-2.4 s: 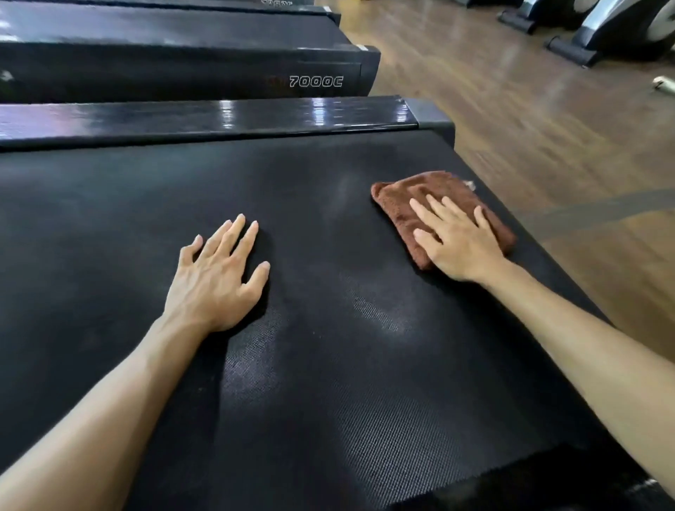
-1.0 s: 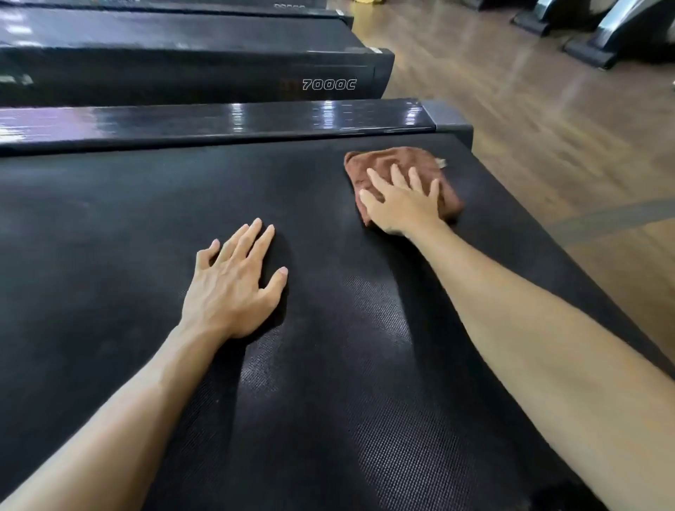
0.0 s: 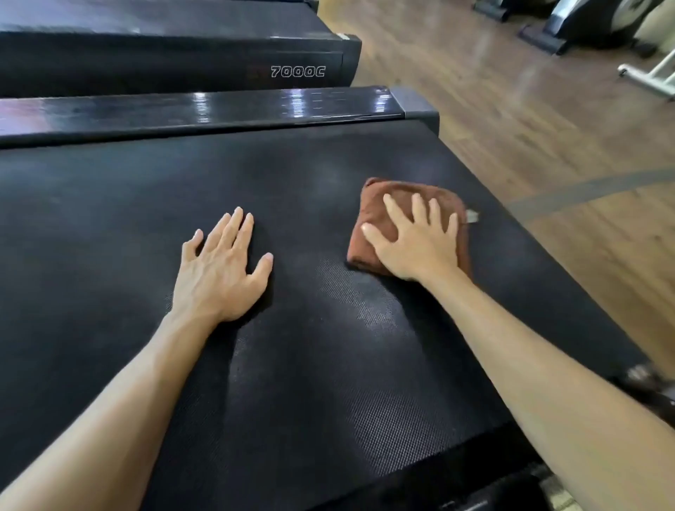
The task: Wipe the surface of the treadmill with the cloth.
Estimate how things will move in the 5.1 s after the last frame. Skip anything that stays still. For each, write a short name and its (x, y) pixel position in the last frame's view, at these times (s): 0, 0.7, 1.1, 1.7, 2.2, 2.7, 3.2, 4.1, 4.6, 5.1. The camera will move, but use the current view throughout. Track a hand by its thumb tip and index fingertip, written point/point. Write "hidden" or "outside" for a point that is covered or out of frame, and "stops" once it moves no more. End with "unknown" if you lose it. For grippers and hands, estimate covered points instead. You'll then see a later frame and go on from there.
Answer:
brown cloth: (409, 228) (348, 224) (227, 278) (277, 367) outside outside outside (266, 364) (233, 406) (102, 407)
left hand: (265, 250)/(244, 211) (172, 303)/(152, 262) (211, 265)/(217, 243) (339, 372)/(319, 316) (23, 298)/outside outside outside (245, 413)/(231, 326) outside/(97, 423) outside
right hand: (370, 226)/(394, 197) (299, 225)/(324, 194) (270, 224)/(266, 187) (354, 247)/(352, 213) (166, 304)/(186, 257) (167, 313)/(187, 264) outside (277, 358)/(299, 292) outside/(199, 340) outside/(34, 364)

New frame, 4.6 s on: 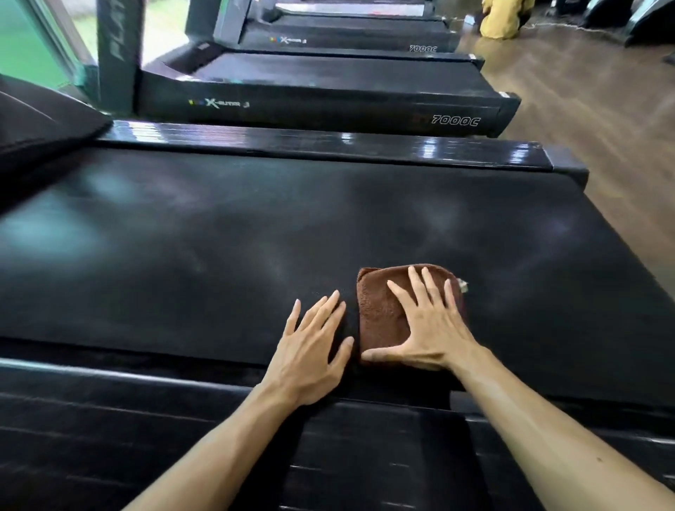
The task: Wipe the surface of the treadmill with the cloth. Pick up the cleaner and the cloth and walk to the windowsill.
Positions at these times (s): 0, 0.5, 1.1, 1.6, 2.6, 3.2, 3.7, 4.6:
brown cloth: (409, 313) (341, 293) (319, 310) (277, 289) outside outside outside hidden
left hand: (350, 337)/(343, 298) (234, 321)/(224, 293) (224, 330)/(213, 298) (165, 323)/(142, 277) outside outside outside unknown
right hand: (368, 355)/(390, 279) (284, 325)/(311, 265) (275, 333)/(292, 315) (246, 290)/(264, 283) outside outside outside unknown

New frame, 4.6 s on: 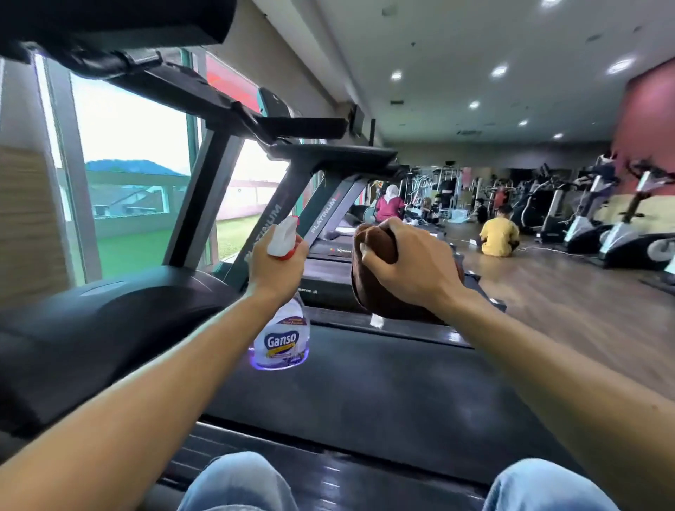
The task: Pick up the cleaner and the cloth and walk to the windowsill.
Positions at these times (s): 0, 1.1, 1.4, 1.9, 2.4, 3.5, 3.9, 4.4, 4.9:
brown cloth: (388, 272) (486, 233) (535, 100) outside outside hidden hidden hidden hidden
purple Ganso cleaner spray bottle: (281, 314) (393, 272) (438, 162) outside outside outside hidden hidden hidden
left hand: (304, 240)/(300, 244) (413, 214)/(410, 221) (460, 88)/(458, 98) outside outside unknown
right hand: (361, 248)/(378, 241) (469, 216)/(479, 210) (516, 83)/(525, 81) outside outside unknown

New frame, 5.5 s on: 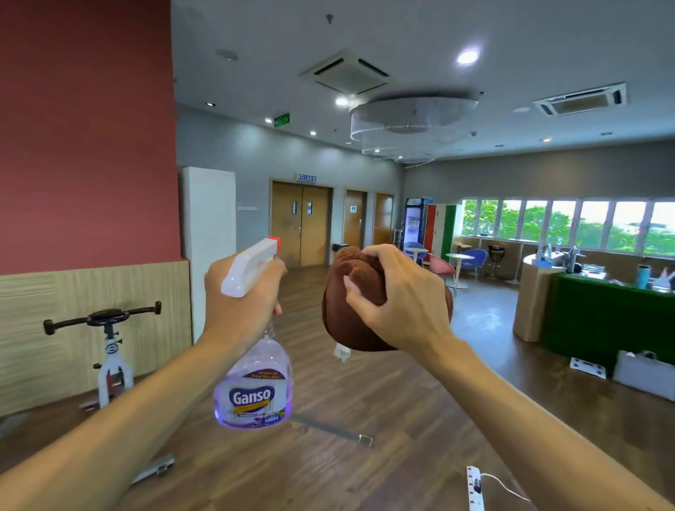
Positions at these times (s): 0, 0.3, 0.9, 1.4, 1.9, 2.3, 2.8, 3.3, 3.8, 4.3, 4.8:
brown cloth: (365, 301) (377, 283) (382, 270) (416, 256) (421, 250) (434, 248) (467, 247) (491, 246) (512, 245) (545, 247) (589, 247)
purple Ganso cleaner spray bottle: (253, 358) (299, 317) (331, 286) (379, 270) (393, 259) (406, 255) (437, 252) (458, 249) (484, 248) (516, 251) (561, 252)
left hand: (277, 264)/(279, 273) (311, 252)/(315, 257) (344, 247)/(344, 253) (388, 239)/(389, 243) (400, 233)/(401, 238) (415, 233)/(414, 236) (444, 233)/(444, 236) (465, 232)/(465, 234) (492, 233)/(493, 235) (526, 238)/(525, 240) (574, 239)/(571, 243)
right hand: (347, 277)/(363, 256) (365, 264)/(379, 249) (377, 256)/(390, 248) (410, 245)/(419, 240) (416, 241)/(425, 236) (430, 241)/(438, 236) (461, 241)/(469, 236) (486, 241)/(493, 237) (508, 240)/(515, 237) (541, 242)/(548, 239) (588, 242)/(595, 240)

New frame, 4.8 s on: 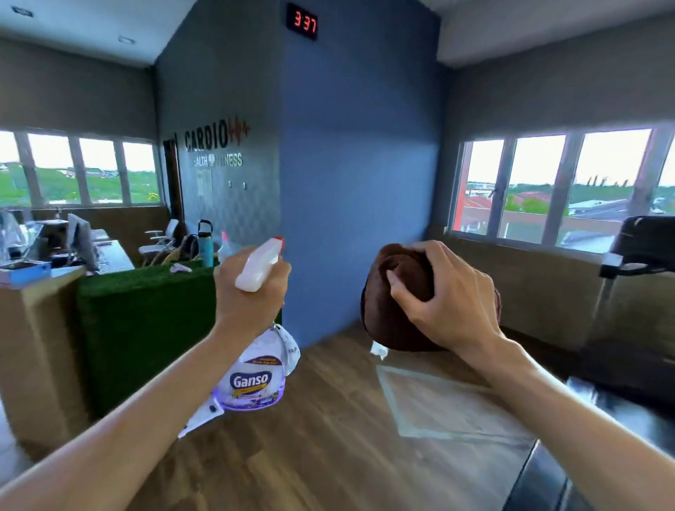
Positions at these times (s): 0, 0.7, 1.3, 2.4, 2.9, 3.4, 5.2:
brown cloth: (409, 299) (448, 242) (440, 228) (488, 216) (511, 215) (518, 209) hidden
purple Ganso cleaner spray bottle: (253, 348) (375, 260) (390, 235) (451, 219) (476, 221) (485, 219) hidden
left hand: (286, 260)/(276, 283) (386, 219)/(390, 221) (402, 208)/(402, 214) (460, 199)/(460, 203) (484, 204)/(484, 208) (491, 203)/(490, 206) unknown
right hand: (391, 275)/(404, 256) (437, 231)/(445, 221) (433, 219)/(441, 213) (484, 210)/(490, 206) (507, 209)/(514, 206) (513, 204)/(519, 201) unknown

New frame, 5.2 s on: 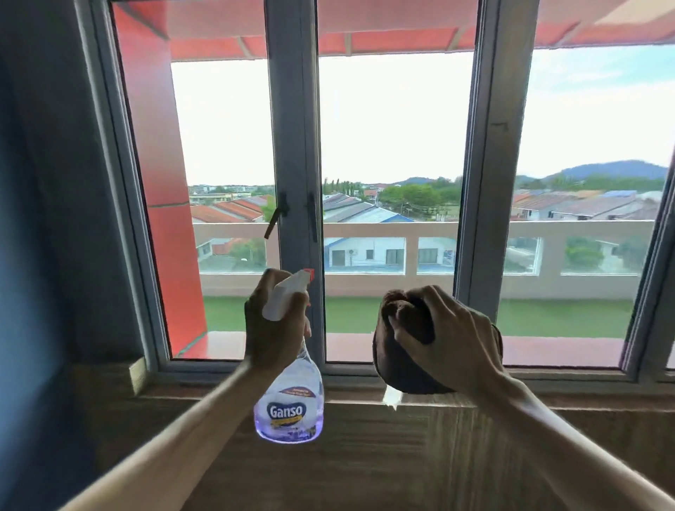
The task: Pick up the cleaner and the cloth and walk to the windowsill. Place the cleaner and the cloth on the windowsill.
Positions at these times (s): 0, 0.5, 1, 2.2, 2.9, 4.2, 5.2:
brown cloth: hidden (387, 291) (375, 270) (355, 326) (346, 326) (350, 319) (349, 329)
purple Ganso cleaner spray bottle: hidden (311, 308) (321, 287) (306, 352) (305, 349) stops

